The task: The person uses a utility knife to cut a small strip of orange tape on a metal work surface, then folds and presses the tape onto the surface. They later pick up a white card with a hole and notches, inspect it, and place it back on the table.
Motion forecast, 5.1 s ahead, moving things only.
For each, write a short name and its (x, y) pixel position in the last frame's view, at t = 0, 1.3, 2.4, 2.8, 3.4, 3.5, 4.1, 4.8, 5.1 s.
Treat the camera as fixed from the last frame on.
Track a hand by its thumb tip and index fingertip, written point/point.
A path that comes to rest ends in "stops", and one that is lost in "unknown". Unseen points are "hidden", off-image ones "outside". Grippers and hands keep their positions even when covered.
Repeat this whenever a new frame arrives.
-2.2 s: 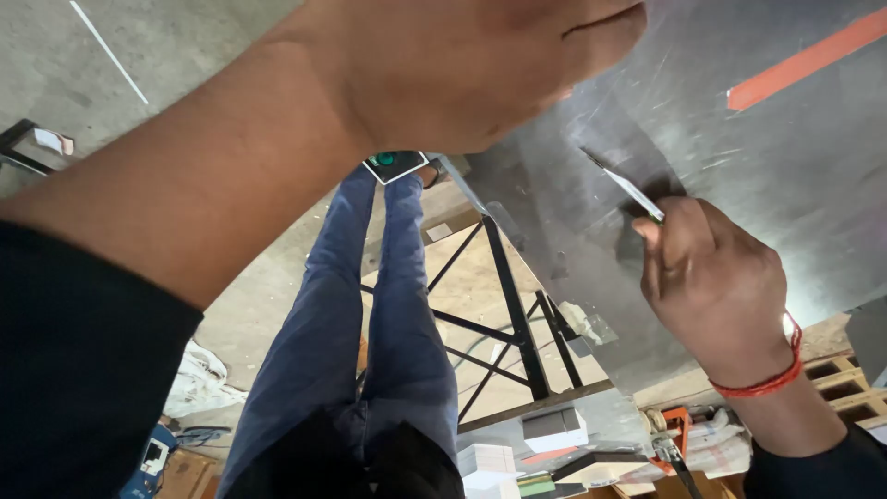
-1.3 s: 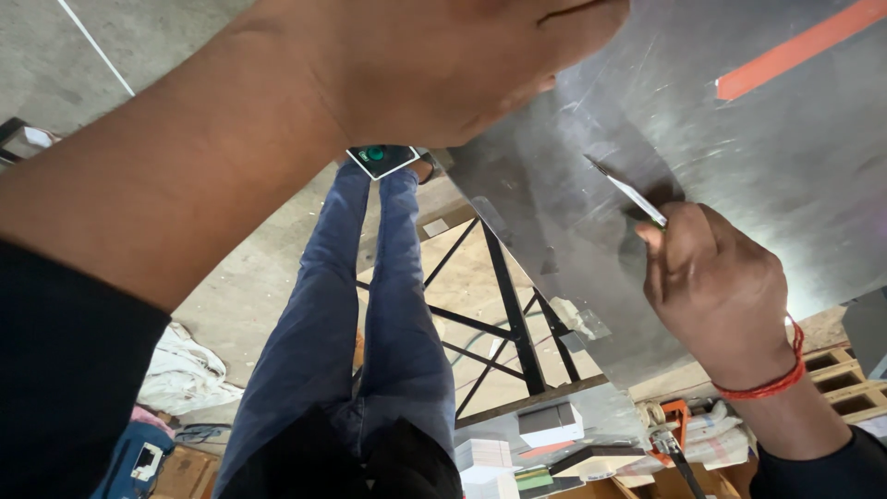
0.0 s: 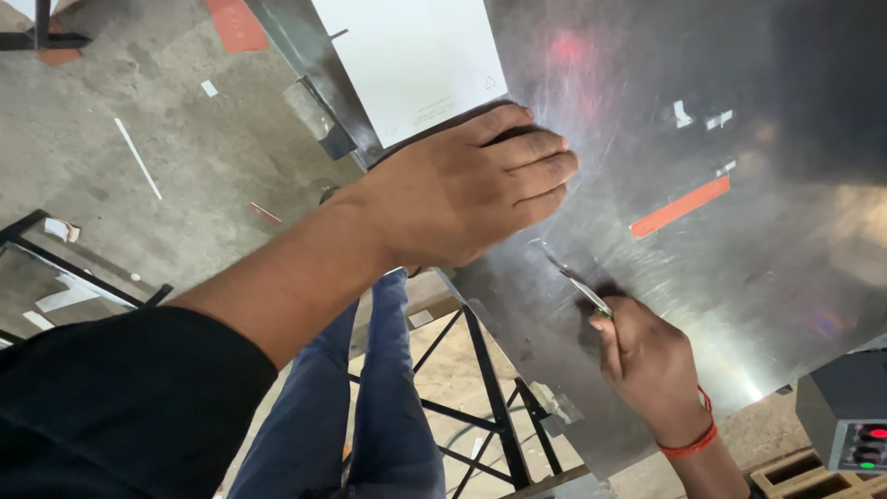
silver utility knife with green end: (589, 294) (578, 300) (575, 303) (576, 304) (584, 314) (587, 318) (518, 319) (510, 311) (516, 307)
left hand: (522, 206)/(557, 186) (520, 207)/(551, 183) (519, 202)/(551, 182) (515, 195)/(549, 179) (514, 196)/(548, 180) (512, 198)/(542, 178) (488, 213)/(534, 182) (495, 219)/(529, 217) (492, 219)/(527, 216)
right hand: (595, 314)/(604, 307) (583, 314)/(593, 307) (581, 320)/(599, 324) (580, 322)/(599, 325) (588, 329)/(612, 341) (595, 336)/(612, 341) (519, 351)/(509, 346) (506, 338)/(503, 342) (511, 336)/(508, 339)

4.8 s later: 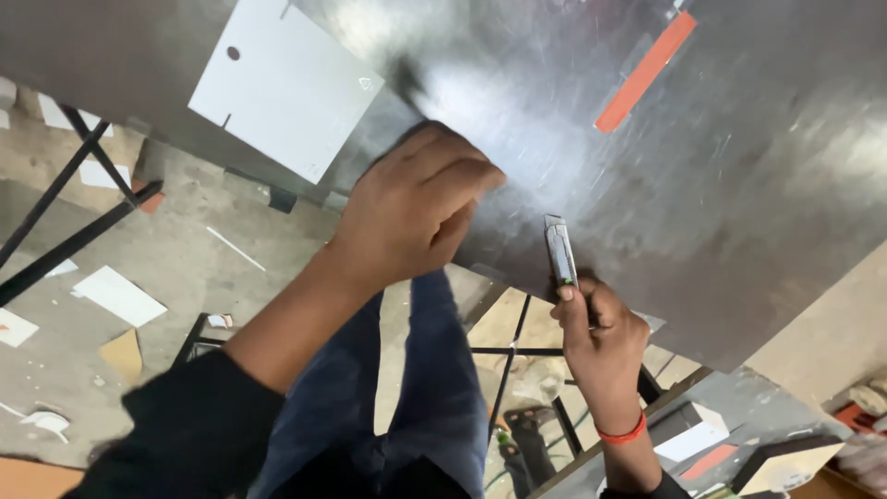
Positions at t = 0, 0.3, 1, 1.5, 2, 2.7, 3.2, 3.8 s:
left hand: (466, 193)/(494, 176) (465, 193)/(491, 176) (512, 226)/(523, 201) (511, 224)/(512, 208) (510, 226)/(511, 207) (513, 231)/(516, 209) (514, 239)/(527, 207) (525, 245)/(529, 211)

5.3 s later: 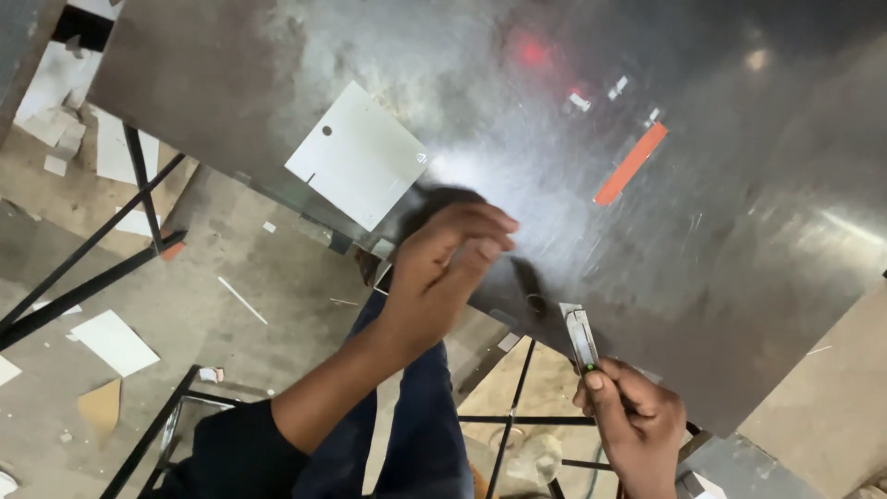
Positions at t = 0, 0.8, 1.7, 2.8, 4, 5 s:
silver utility knife with green end: (581, 340) (577, 315) (601, 265) (608, 261) (605, 256) hidden
small strip of clear tape: hidden hidden (560, 235) (553, 230) hidden (547, 260)
left hand: (492, 245)/(507, 241) (539, 264)/(524, 279) (540, 246)/(548, 248) (533, 241)/(542, 243) (508, 246)/(513, 252) (516, 258)/(539, 255)
right hand: (594, 373)/(584, 366) (597, 344)/(608, 332) (623, 291)/(638, 277) (627, 286)/(642, 275) (631, 286)/(636, 269) (553, 278)/(564, 218)

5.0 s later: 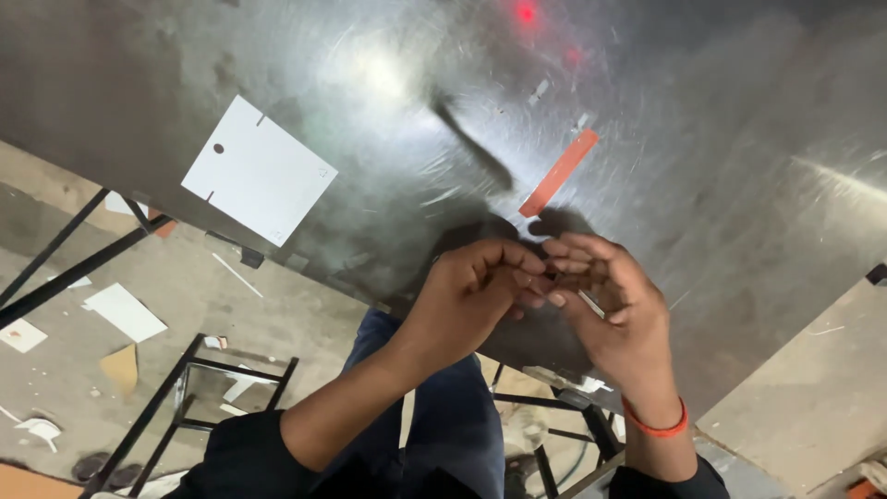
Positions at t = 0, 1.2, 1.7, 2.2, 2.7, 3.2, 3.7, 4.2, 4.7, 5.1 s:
small strip of clear tape: (546, 276) (556, 244) (558, 249) (555, 249) (556, 188) (555, 179) (556, 182) (560, 186) stops
left hand: (515, 273)/(539, 270) (537, 246)/(534, 233) (537, 250)/(532, 242) (532, 253)/(525, 247) (525, 208)/(541, 211) (527, 187)/(547, 193) (540, 179)/(546, 204) (537, 186)/(547, 211) (545, 193)/(549, 215) (546, 195)/(549, 216)
right hand: (551, 293)/(566, 235) (580, 245)/(584, 239) (585, 245)/(584, 241) (581, 241)/(579, 240) (578, 176)/(580, 174) (572, 161)/(578, 155) (570, 169)/(583, 165) (571, 178)/(587, 174) stops

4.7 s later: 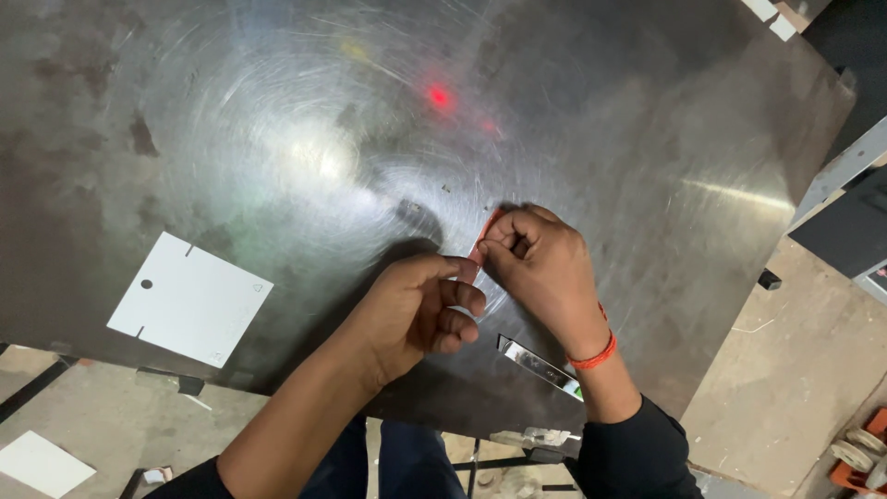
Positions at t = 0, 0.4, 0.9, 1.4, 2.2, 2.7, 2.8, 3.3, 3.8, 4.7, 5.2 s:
left hand: (459, 260)/(467, 278) (460, 262)/(467, 280) (458, 260)/(469, 278) (453, 262)/(470, 278) (447, 258)/(473, 271) (445, 256)/(478, 265) (444, 255)/(478, 263) (429, 245)/(476, 247) (433, 272)/(462, 266) (442, 276)/(457, 269) (482, 292)/(477, 254)
right hand: (486, 244)/(497, 240) (488, 244)/(497, 240) (485, 245)/(506, 236) (522, 218)/(524, 222) (507, 245)/(500, 227) (501, 247)/(502, 224) (497, 252)/(500, 226) (498, 252)/(494, 232) (514, 245)/(504, 238) (484, 240)/(483, 234) (510, 272)/(504, 266)

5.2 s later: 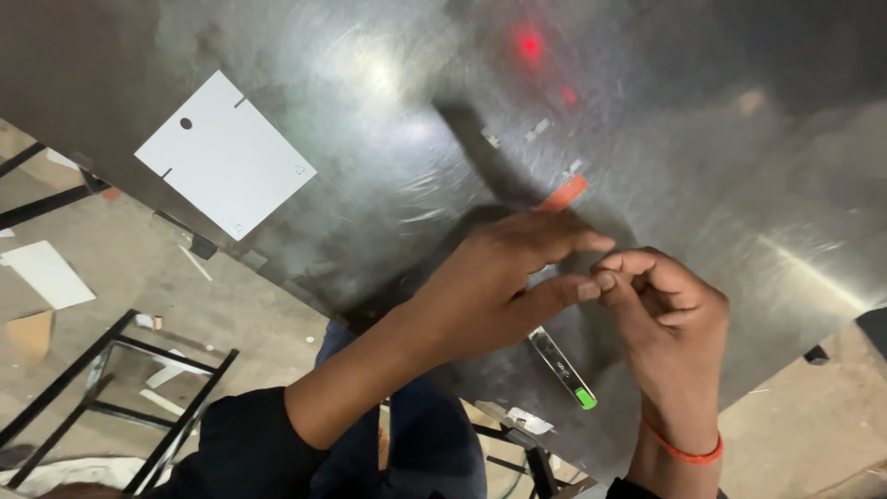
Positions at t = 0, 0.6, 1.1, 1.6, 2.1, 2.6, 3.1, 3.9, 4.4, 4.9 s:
small strip of clear tape: hidden hidden hidden (560, 285) (559, 285) (553, 286) (551, 267) (553, 342) (552, 317) hidden
left hand: (594, 289)/(602, 243) (559, 277)/(552, 284) (545, 289)/(539, 304) (547, 291)/(539, 297) (545, 293)/(543, 295) (542, 296)/(535, 302) (531, 262)/(526, 255) (539, 337)/(537, 303) (531, 326)/(524, 316) (508, 311)/(518, 295)
right hand: (608, 273)/(606, 265) (607, 253)/(606, 262) (647, 305)/(674, 266) (585, 285)/(580, 273) (576, 293)/(576, 275) (577, 285)/(571, 276) (577, 272)/(575, 267) (585, 356)/(572, 340) (580, 314)/(573, 309) (584, 326)/(570, 323)

